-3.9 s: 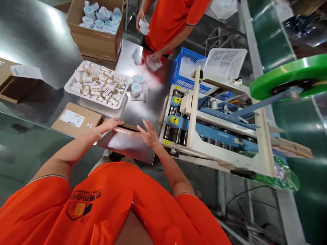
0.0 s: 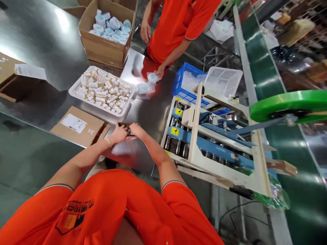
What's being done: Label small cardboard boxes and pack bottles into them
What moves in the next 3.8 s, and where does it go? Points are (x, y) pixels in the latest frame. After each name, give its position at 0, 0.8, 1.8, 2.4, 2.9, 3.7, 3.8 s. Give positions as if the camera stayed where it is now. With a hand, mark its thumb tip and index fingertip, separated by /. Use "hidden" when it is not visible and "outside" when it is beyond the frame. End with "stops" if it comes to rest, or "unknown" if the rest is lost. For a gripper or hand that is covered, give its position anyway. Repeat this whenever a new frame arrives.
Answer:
small brown cardboard box: (127, 131) (138, 134) (178, 112) hidden hidden hidden hidden
small brown cardboard box: (78, 126) (78, 126) (78, 126) (78, 126) (89, 130) (130, 142) (130, 144)
left hand: (131, 137)/(128, 136) (129, 133)/(129, 126) (158, 120)/(160, 106) (110, 120)/(108, 113) (88, 126)/(84, 126) (140, 129)/(137, 133) (141, 133)/(139, 135)
right hand: (127, 131)/(127, 131) (139, 142)/(137, 142) (150, 137)/(151, 136) (152, 134)/(150, 134) (111, 128)/(111, 129) (129, 155)/(126, 153) (127, 156)/(124, 154)

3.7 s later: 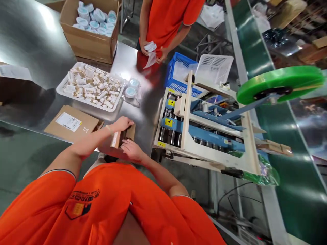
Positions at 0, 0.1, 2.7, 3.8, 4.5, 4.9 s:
small brown cardboard box: (123, 135) (123, 138) (120, 126) (121, 125) (123, 126) (124, 126)
bagged blue-lidded jar: (130, 93) (130, 93) (124, 129) (125, 126) (124, 126) hidden
left hand: (132, 123)/(130, 127) (134, 126)/(132, 129) (127, 132)/(126, 126) (127, 132)/(126, 126) (120, 128)/(118, 122) (122, 131)/(116, 118)
right hand: (123, 149)/(120, 147) (122, 150)/(119, 149) (126, 133)/(126, 129) (130, 122)/(129, 123) (129, 132)/(128, 133) (130, 129)/(128, 123)

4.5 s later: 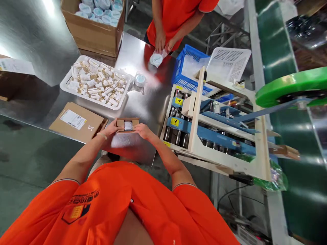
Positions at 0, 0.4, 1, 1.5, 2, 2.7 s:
small brown cardboard box: (128, 125) (128, 125) (172, 106) hidden hidden hidden
small brown cardboard box: (77, 122) (77, 122) (77, 122) (77, 122) (78, 125) (131, 133)
left hand: (124, 128)/(122, 120) (126, 131)/(121, 116) (167, 114)/(167, 99) (128, 121)/(128, 113) (87, 138)/(82, 137) unknown
right hand: (134, 131)/(132, 132) (134, 128)/(132, 122) (146, 130)/(149, 127) (150, 128)/(150, 126) (96, 120)/(96, 118) (142, 137)/(138, 133)

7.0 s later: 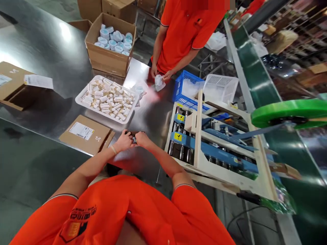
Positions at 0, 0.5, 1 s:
left hand: (135, 144)/(131, 144) (135, 144)/(135, 137) (132, 139)/(129, 132)

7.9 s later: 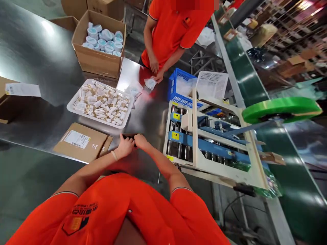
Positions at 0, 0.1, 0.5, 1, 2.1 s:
small brown cardboard box: (130, 140) (130, 140) (139, 141) (137, 140) (181, 124)
bagged blue-lidded jar: hidden (131, 141) (141, 143) (137, 141) hidden
left hand: (135, 146)/(133, 145) (135, 146)/(133, 144) (140, 148)/(140, 148) (135, 144)/(133, 136) (179, 134)/(183, 120)

